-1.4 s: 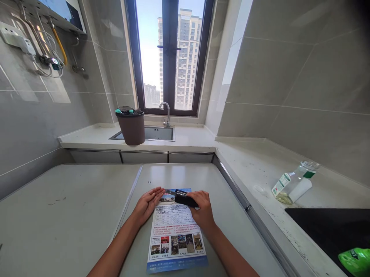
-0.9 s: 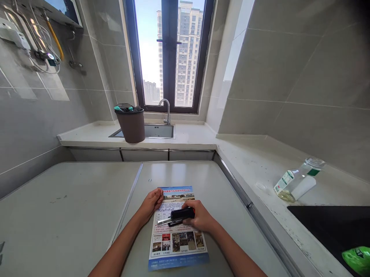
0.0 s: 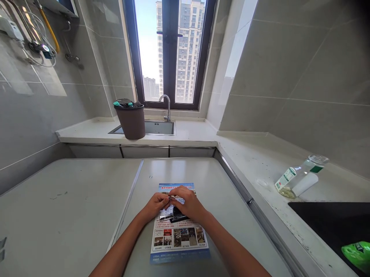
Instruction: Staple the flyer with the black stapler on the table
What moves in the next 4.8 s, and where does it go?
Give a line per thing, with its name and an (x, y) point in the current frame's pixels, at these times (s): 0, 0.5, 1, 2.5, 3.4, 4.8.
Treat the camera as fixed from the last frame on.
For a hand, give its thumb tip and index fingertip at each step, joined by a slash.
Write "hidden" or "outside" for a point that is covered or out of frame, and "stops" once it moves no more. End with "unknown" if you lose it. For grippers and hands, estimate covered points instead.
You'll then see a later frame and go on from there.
left hand: (170, 197)/(165, 210) (162, 186)/(167, 190) (155, 183)/(157, 188) (152, 188)/(154, 178) (152, 188)/(154, 179) (160, 187)/(166, 184)
right hand: (172, 200)/(168, 199) (206, 178)/(202, 176) stops

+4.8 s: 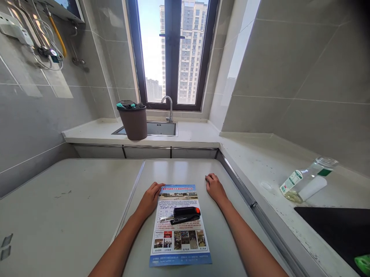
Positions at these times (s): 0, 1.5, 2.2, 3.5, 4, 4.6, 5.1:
black stapler: (186, 215) (188, 201) (188, 201) (203, 184) (204, 188) (195, 194) (192, 193)
left hand: (161, 188)/(167, 185) (173, 203)/(176, 201) (173, 205)/(175, 203) (175, 203)/(175, 188) (169, 196)/(170, 189) stops
right hand: (209, 182)/(204, 180) (190, 204)/(187, 197) (189, 205)/(186, 197) (204, 186)/(203, 180) (205, 189)/(202, 182) (197, 197)/(191, 189) (197, 196)/(188, 190)

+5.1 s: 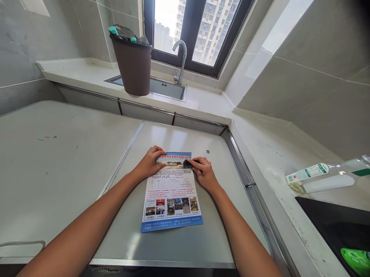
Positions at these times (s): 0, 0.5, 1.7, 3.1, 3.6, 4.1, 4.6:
black stapler: (190, 163) (189, 165) (200, 161) (200, 177) (201, 177) (141, 166) (141, 166)
blue and white printed flyer: (172, 189) (172, 189) (171, 189) (203, 189) stops
left hand: (165, 164)/(167, 156) (165, 164)/(167, 156) (165, 164)/(166, 159) (163, 156)/(149, 163) (166, 161)/(152, 164) (161, 156)/(148, 162) (143, 150)/(133, 158)
right hand: (194, 167)/(186, 160) (194, 167)/(185, 161) (206, 164)/(203, 155) (205, 185)/(204, 179) (205, 184)/(205, 178) (217, 157)/(212, 162) (203, 158)/(202, 150)

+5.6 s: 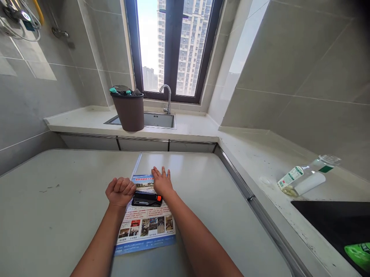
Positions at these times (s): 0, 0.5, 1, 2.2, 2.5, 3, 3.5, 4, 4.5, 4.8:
black stapler: (147, 199) (147, 199) (147, 199) (184, 197) (185, 196) (186, 198) (186, 198) (185, 198) (189, 194) (191, 190)
blue and white printed flyer: (147, 212) (187, 214) stops
left hand: (117, 179)/(116, 192) (114, 176)/(116, 191) (112, 177)/(114, 192) (174, 205)/(176, 197) (173, 205)/(173, 199) (173, 206)/(171, 201) (174, 208)/(171, 202) (174, 205)/(170, 202) (172, 196)/(170, 192) (166, 184)/(166, 184)
right hand: (155, 180)/(152, 170) (174, 186)/(168, 184) (170, 199)/(163, 194) (187, 205)/(184, 193) (189, 201)/(188, 191) (197, 192)/(198, 199) (197, 191)/(201, 201) (186, 207)/(184, 194) (189, 199)/(188, 190) (195, 194)/(191, 188)

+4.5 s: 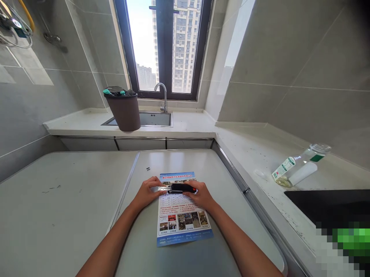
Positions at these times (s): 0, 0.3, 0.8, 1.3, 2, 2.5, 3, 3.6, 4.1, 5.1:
left hand: (166, 192)/(165, 188) (161, 180)/(161, 181) (159, 181)/(164, 180) (161, 182)/(166, 180) (154, 174)/(156, 177) (159, 178)/(162, 175) (162, 187)/(166, 179) (159, 183)/(163, 176) (150, 177)/(156, 175) (143, 172)/(144, 176)
right hand: (183, 193)/(182, 185) (188, 189)/(184, 183) (184, 195)/(175, 196) (182, 198)/(173, 198) (187, 192)/(186, 184) (183, 199)/(182, 189) (164, 190)/(158, 188) (161, 184)/(157, 187) (169, 175)/(166, 175) (208, 176)/(208, 180)

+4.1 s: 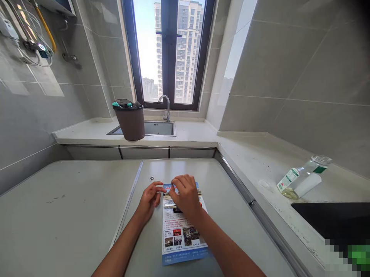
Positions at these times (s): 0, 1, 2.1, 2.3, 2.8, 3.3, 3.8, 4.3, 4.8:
black stapler: (182, 208) (182, 208) (182, 208) (182, 208) (187, 204) (188, 203) (188, 203) (188, 205) (187, 199)
left hand: (156, 187)/(161, 185) (149, 182)/(149, 186) (154, 188)/(157, 184) (155, 189)/(155, 191) (168, 195)/(171, 195) (173, 207)/(175, 207) (173, 207)/(177, 204) (172, 210)/(172, 203) (172, 200)/(173, 193)
right hand: (175, 185)/(172, 185) (212, 186)/(213, 190) (200, 184)/(206, 193) (198, 185)/(206, 195) (187, 212)/(185, 200) (187, 211)/(187, 203) (187, 211)/(187, 204) (185, 212)/(186, 207) (186, 204)/(185, 198)

